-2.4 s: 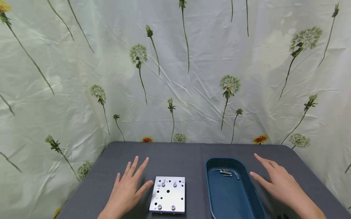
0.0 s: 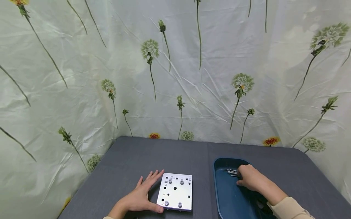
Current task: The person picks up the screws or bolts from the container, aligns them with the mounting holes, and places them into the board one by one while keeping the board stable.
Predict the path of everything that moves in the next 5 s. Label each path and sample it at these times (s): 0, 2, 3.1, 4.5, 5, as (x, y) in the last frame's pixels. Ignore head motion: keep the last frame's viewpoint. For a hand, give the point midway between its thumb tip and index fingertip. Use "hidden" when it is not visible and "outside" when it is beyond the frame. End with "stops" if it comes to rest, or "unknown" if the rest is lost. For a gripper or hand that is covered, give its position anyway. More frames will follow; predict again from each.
right hand: (236, 183) (235, 184) (233, 182) (230, 176) (229, 172)

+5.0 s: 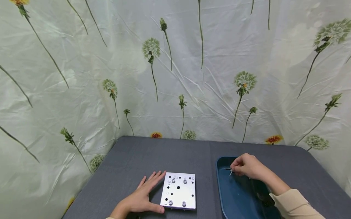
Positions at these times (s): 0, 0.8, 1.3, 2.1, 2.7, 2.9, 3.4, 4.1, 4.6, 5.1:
silver screw: (231, 173) (213, 166) (198, 171) (190, 175) stops
right hand: (232, 171) (213, 165) (196, 170) (188, 172) (188, 172) (187, 172) (187, 172) (186, 173) (186, 173) (189, 171)

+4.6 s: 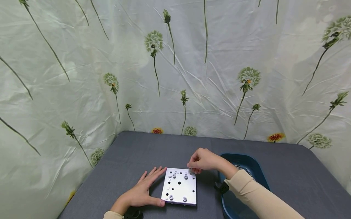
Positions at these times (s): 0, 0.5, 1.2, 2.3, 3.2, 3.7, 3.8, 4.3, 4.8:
right hand: (188, 170) (190, 167) (199, 165) (212, 164) (226, 162) (230, 169) (230, 169) stops

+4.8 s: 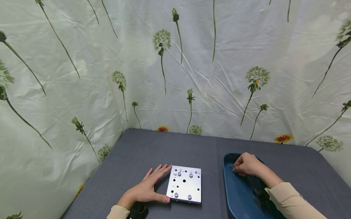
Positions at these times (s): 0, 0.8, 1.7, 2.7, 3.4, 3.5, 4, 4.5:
silver screw: (233, 168) (228, 169) (228, 174) (227, 167) (225, 161) (223, 160) (211, 156) (197, 159)
right hand: (234, 171) (231, 173) (232, 176) (228, 167) (225, 161) (223, 160) (210, 156) (196, 159)

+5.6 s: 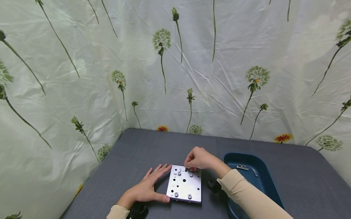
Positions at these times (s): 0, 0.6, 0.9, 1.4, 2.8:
right hand: (184, 168) (183, 169) (183, 169) (183, 169) (215, 162)

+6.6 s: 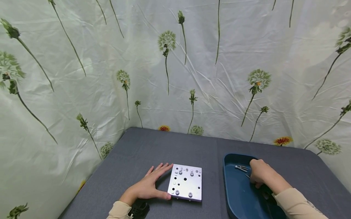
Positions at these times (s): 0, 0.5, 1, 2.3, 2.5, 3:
silver screw: hidden (242, 178) (237, 178) (234, 171) (232, 168) (226, 162)

